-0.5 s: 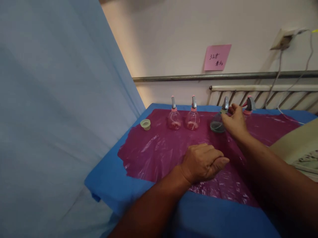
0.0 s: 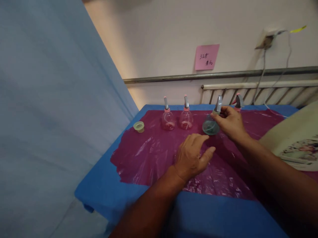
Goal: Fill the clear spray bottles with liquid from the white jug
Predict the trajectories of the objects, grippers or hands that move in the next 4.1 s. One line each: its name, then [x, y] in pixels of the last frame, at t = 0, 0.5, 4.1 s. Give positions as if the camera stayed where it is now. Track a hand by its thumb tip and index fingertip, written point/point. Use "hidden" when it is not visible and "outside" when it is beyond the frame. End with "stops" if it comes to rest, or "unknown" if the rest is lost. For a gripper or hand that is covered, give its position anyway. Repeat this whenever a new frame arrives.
green translucent bottle: [211, 126] [215, 145] [213, 149]
grey spray head with tube: [219, 104] [213, 125] [152, 159]
right hand: [210, 114]/[214, 110] [206, 137]/[209, 133] [150, 154]/[147, 155]

